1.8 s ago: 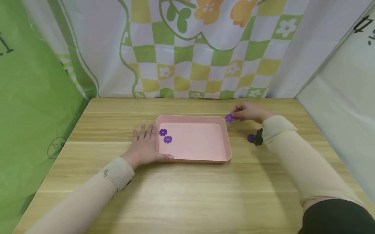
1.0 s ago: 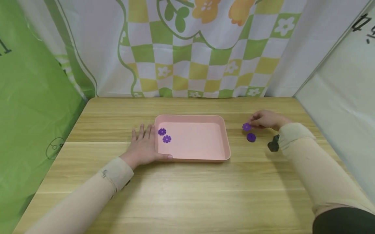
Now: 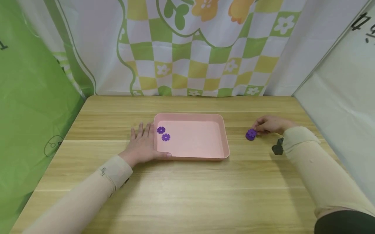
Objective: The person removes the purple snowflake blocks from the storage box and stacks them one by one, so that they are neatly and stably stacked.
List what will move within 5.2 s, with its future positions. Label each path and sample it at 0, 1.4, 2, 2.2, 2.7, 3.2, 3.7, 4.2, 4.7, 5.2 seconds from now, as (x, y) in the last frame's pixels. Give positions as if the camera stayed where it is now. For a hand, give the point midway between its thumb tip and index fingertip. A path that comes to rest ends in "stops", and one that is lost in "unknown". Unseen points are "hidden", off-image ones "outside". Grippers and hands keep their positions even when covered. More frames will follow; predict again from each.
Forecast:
right hand: (255, 130) (255, 132) (255, 132) (255, 132) (252, 128) (227, 115) (190, 120) (169, 132) (168, 137) (169, 137)

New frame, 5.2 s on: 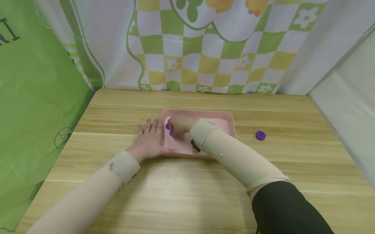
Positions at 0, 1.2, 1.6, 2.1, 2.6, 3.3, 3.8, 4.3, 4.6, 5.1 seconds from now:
purple snowflake block: (172, 133) (185, 127) (202, 122) (223, 121) (242, 119) (260, 127) (263, 132) stops
right hand: (176, 134) (188, 125) (207, 120) (227, 120) (246, 117) (263, 126) (267, 130) stops

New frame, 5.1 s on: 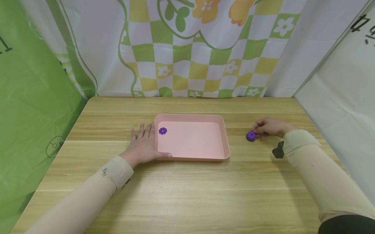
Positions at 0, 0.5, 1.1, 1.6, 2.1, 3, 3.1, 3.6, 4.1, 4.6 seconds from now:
right hand: (254, 132) (255, 133) (254, 131) (237, 118) (209, 119) (175, 127) (172, 128) (167, 130) (168, 132) (170, 128)

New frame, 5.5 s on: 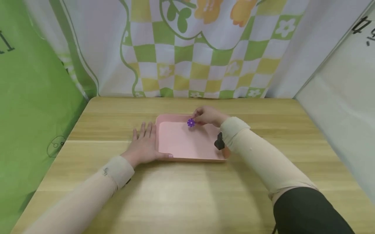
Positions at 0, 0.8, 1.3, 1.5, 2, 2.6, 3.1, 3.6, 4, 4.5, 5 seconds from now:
purple snowflake block: (191, 123) (216, 117) (237, 118) (242, 121) (251, 127) (253, 133) (254, 134) stops
right hand: (195, 120) (221, 115) (241, 116) (248, 118) (256, 125) (257, 130) stops

